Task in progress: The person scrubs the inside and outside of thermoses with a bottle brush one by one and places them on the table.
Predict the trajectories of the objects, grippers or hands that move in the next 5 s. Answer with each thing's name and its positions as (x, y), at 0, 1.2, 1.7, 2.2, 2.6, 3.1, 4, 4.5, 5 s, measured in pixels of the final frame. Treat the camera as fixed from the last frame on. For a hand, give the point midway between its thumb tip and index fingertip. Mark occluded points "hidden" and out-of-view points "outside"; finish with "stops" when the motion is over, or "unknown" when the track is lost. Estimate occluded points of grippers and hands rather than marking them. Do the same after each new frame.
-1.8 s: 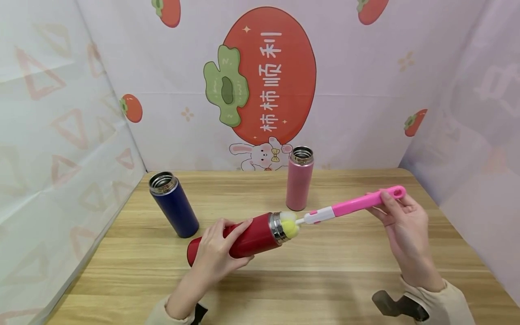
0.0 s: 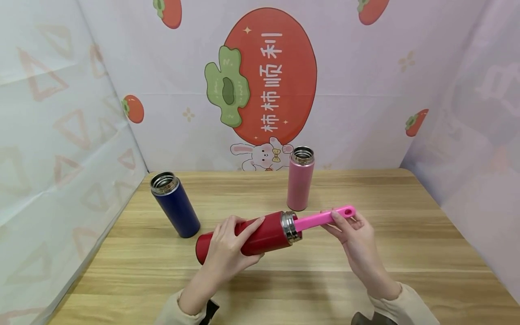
red thermos: (248, 237) (242, 240) (240, 240) (238, 239) (239, 239) (229, 240) (236, 243) stops
pink-handled bottle brush with yellow sponge: (297, 225) (320, 218) (328, 216) (337, 213) (345, 213) (376, 204) (348, 196) (349, 197) (352, 210)
left hand: (263, 238) (257, 240) (254, 240) (252, 240) (253, 240) (244, 241) (249, 245) stops
right hand: (338, 215) (382, 197) (391, 197) (402, 196) (411, 196) (444, 194) (414, 184) (414, 186) (416, 190)

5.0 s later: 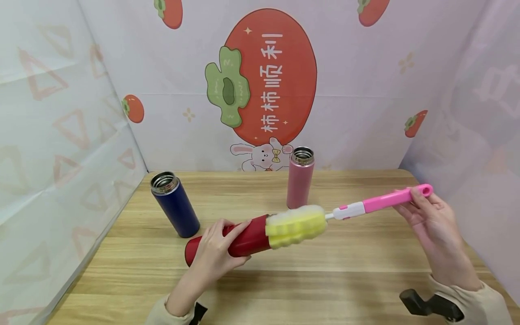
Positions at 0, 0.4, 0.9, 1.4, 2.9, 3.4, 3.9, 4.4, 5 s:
red thermos: (236, 241) (234, 238) (237, 241) (238, 245) (252, 235) (261, 235) (259, 231) (255, 228) (257, 232)
pink-handled bottle brush with yellow sponge: (352, 210) (354, 221) (355, 212) (351, 201) (351, 189) (332, 169) (326, 195) (318, 227) (320, 200)
left hand: (250, 241) (246, 239) (247, 242) (249, 247) (239, 212) (249, 209) (245, 205) stops
right hand: (415, 190) (414, 193) (415, 186) (411, 182) (406, 166) (390, 149) (374, 169) (358, 192) (368, 173)

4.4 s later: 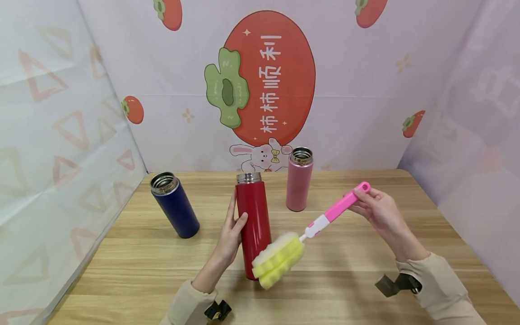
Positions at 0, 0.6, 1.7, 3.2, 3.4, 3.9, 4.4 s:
pink-handled bottle brush with yellow sponge: (317, 227) (319, 200) (328, 166) (318, 222) (317, 225) (320, 195) (321, 175)
left hand: (241, 202) (243, 205) (247, 212) (242, 207) stops
right hand: (356, 191) (366, 172) (385, 151) (357, 184) (356, 186) (367, 166) (374, 154)

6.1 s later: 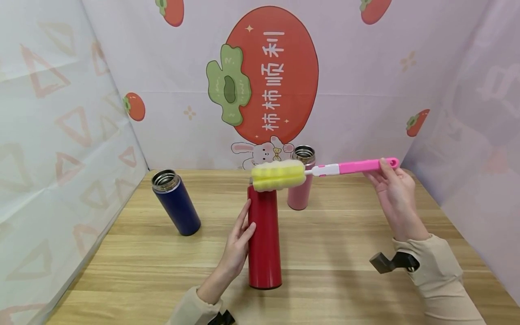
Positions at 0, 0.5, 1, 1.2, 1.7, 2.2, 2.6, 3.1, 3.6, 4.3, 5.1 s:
red thermos: (263, 234) (260, 231) (258, 227) (258, 227) (258, 232) (255, 235) (255, 235) (259, 232) (257, 224) (256, 223) (255, 227)
pink-handled bottle brush with yellow sponge: (327, 170) (324, 185) (319, 218) (318, 225) (323, 192) (326, 174) (328, 170) (327, 174) (321, 199) (320, 217) (326, 168)
right hand: (383, 160) (375, 170) (362, 186) (359, 189) (373, 168) (380, 158) (384, 156) (382, 160) (369, 173) (362, 181) (382, 154)

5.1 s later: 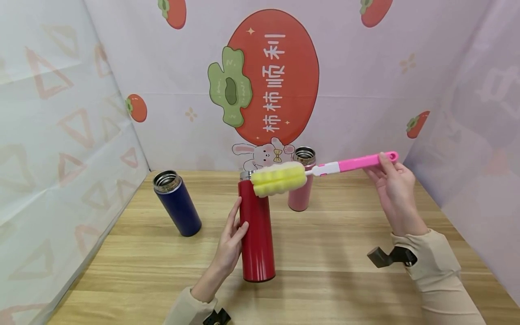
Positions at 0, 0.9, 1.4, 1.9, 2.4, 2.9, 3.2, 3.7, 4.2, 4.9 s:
red thermos: (256, 227) (238, 210) (227, 199) (226, 199) (225, 197) (227, 199) (226, 200) (225, 201) (228, 201) (231, 197)
pink-handled bottle brush with yellow sponge: (327, 169) (331, 202) (327, 220) (320, 220) (306, 226) (302, 232) (309, 232) (319, 226) (314, 225) (301, 232)
left hand: (244, 211) (223, 197) (211, 189) (208, 190) (207, 190) (209, 191) (209, 192) (205, 194) (208, 193) (215, 190)
right hand: (382, 155) (385, 179) (378, 191) (368, 195) (353, 205) (349, 211) (358, 210) (369, 203) (362, 201) (349, 206)

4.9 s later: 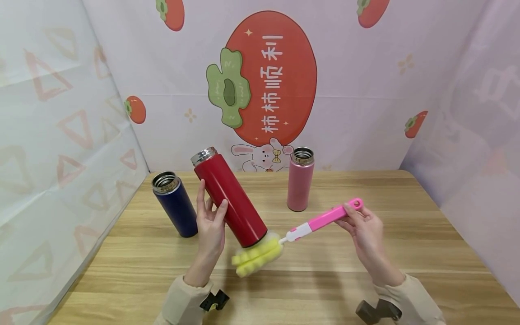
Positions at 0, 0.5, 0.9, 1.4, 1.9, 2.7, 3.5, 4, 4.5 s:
red thermos: (229, 198) (228, 197) (225, 195) (223, 195) (221, 194) (221, 203) stops
pink-handled bottle brush with yellow sponge: (300, 232) (316, 228) (333, 221) (356, 222) (361, 222) (360, 223) (363, 222) (376, 220) (388, 223)
left hand: (213, 191) (212, 190) (215, 190) (217, 191) (216, 190) (215, 202) (206, 211) (228, 216) (268, 201)
right hand: (347, 206) (370, 207) (390, 203) (417, 207) (425, 208) (424, 208) (426, 206) (443, 203) (457, 207)

